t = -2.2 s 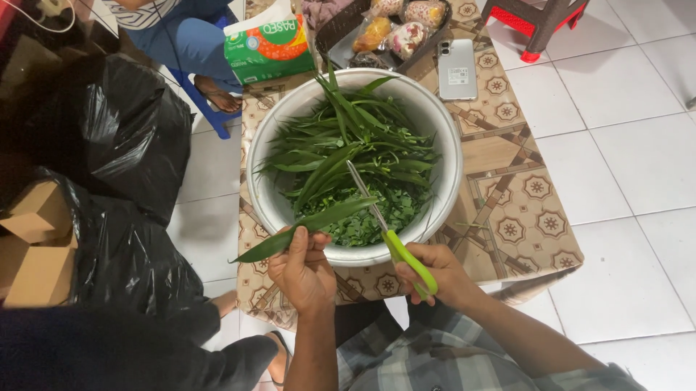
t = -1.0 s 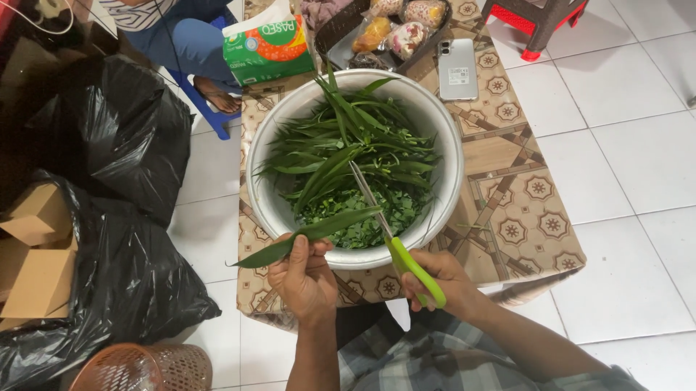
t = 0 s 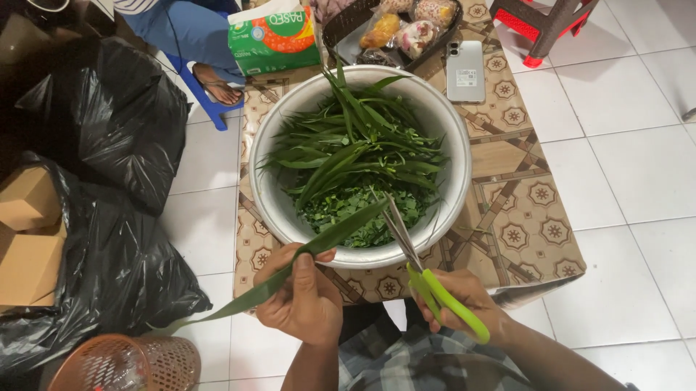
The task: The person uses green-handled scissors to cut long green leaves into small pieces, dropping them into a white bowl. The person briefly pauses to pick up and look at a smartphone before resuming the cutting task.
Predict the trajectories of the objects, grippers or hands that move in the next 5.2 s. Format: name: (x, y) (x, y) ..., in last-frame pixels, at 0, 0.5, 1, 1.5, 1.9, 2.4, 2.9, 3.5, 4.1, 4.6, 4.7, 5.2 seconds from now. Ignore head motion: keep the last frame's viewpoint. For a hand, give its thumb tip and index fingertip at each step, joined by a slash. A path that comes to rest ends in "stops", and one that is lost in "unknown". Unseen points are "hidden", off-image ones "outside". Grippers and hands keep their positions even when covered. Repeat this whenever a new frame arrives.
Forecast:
green-handled scissors: (420, 269) (403, 251) (401, 239) (399, 243) (396, 239) (392, 239) (391, 244) (390, 247) (387, 249) (392, 243) (394, 243) (400, 249)
long green leaf: (285, 274) (298, 249) (305, 244) stops
left hand: (304, 257)/(292, 253) (308, 242)/(304, 237) (312, 239)/(309, 240) (313, 233)/(310, 232) (315, 234)/(311, 233) (320, 233)/(315, 232) (321, 231)/(316, 230) (323, 229)/(318, 231) (328, 229)/(322, 230) (319, 245)/(309, 231) (305, 248)/(295, 231) (302, 243)/(299, 238)
right hand: (441, 316)/(412, 303) (424, 296)/(411, 297) (417, 275)/(409, 284) (415, 279)/(402, 286) (406, 272)/(399, 280) (406, 273)/(402, 282) (408, 280)/(395, 285) (407, 284)/(395, 289) (403, 286)/(395, 292) (407, 279)/(393, 279) (410, 278)/(393, 273) (418, 285)/(406, 290)

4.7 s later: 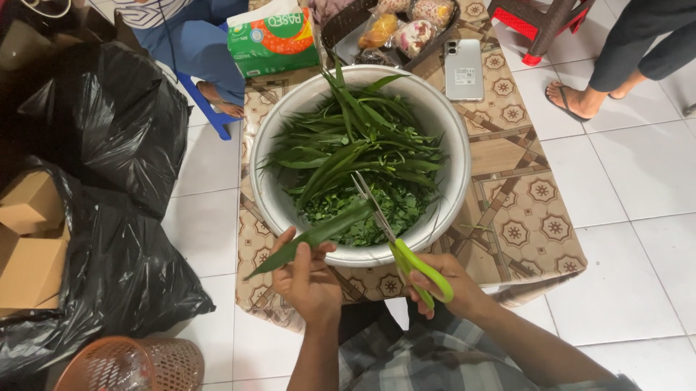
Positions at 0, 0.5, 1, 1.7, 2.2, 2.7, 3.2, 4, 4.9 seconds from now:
green-handled scissors: (394, 241) (400, 247) (397, 257) (391, 255) (386, 247) (386, 253) (388, 247) (383, 254) (375, 258)
left hand: (305, 247)/(295, 230) (303, 242)/(299, 237) (301, 245)/(298, 241) (306, 238)/(303, 234) (314, 239)/(311, 235) (317, 236)/(314, 234) (319, 233)/(317, 232) (321, 231)/(320, 230) (326, 224)/(323, 222)
right hand: (410, 275)/(393, 271) (418, 282)/(406, 288) (423, 298)/(403, 298) (416, 294)/(399, 299) (403, 286)/(403, 297) (410, 290)/(395, 297) (404, 283)/(395, 289) (402, 289)/(393, 295) (395, 292)/(385, 298)

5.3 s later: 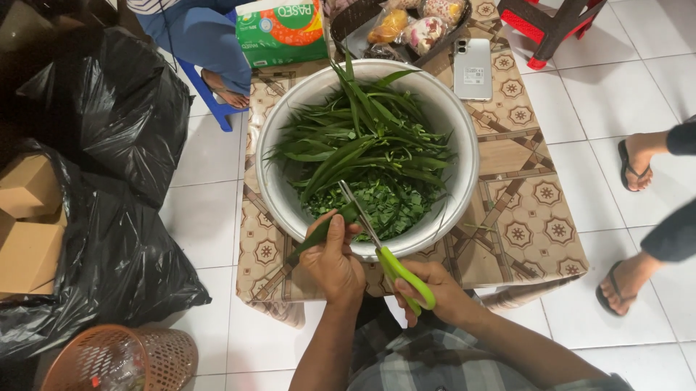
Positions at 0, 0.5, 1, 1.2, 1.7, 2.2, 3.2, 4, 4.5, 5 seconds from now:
green-handled scissors: (380, 247) (389, 245) (387, 251) (387, 249) (389, 254) (384, 252) (383, 252) (379, 256) (388, 250) (396, 252)
long green leaf: (321, 231) (319, 231) (328, 229) (329, 228) (327, 227) (328, 228) (327, 233) (327, 233) (339, 223) (337, 219)
left hand: (338, 218)/(336, 216) (313, 233)/(311, 230) (329, 229)/(323, 223) (329, 229)/(324, 223) (328, 225)/(322, 220) (331, 225)/(327, 220) (339, 222)/(337, 217) (343, 220)/(338, 214) (323, 237)/(324, 230) (318, 235)/(319, 229)
right hand: (395, 283)/(399, 295) (402, 282)/(405, 293) (407, 288)/(396, 294) (407, 285)/(396, 292) (409, 289)/(397, 295) (404, 288)/(395, 294) (398, 290)/(402, 300) (397, 293)/(399, 303) (404, 287)/(403, 296) (415, 286)/(400, 290)

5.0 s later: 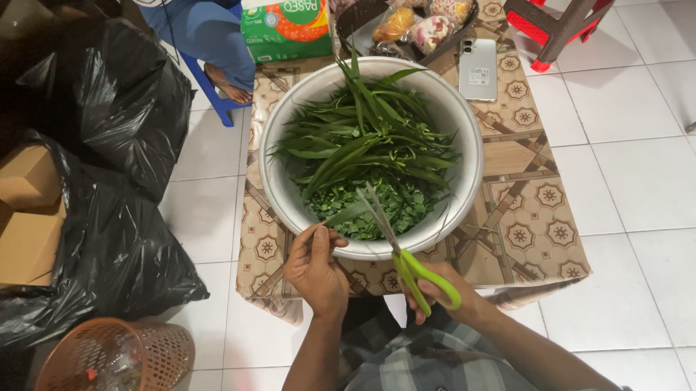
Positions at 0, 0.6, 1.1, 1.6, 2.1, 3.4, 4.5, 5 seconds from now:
green-handled scissors: (398, 251) (395, 255) (394, 256) (392, 251) (390, 254) (386, 259) (405, 192) (402, 265)
left hand: (321, 231)/(322, 226) (330, 230)/(330, 224) (327, 232)/(327, 225) (331, 231)/(333, 226) (339, 228)/(340, 223) (345, 223)/(346, 218) (381, 227)/(386, 228) (326, 216)/(336, 200)
right hand: (416, 285)/(401, 288) (421, 293)/(401, 296) (421, 295)/(399, 297) (407, 291)/(408, 298) (415, 290)/(397, 297) (411, 295)/(395, 300) (398, 242)/(401, 227) (420, 305)/(415, 305)

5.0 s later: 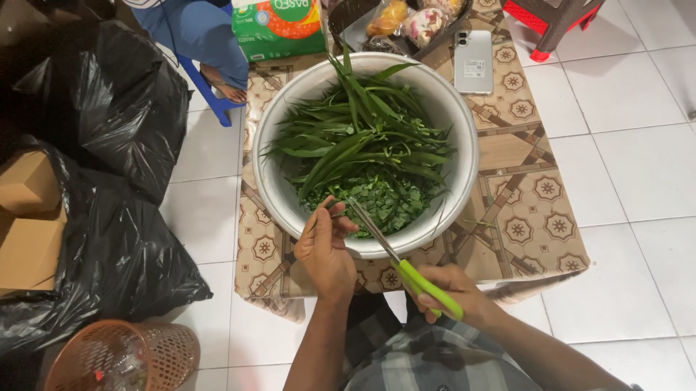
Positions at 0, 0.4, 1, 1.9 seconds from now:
right hand: (417, 301)/(412, 302) (404, 303)/(408, 301) (404, 298)/(408, 291) (407, 287)/(408, 283)

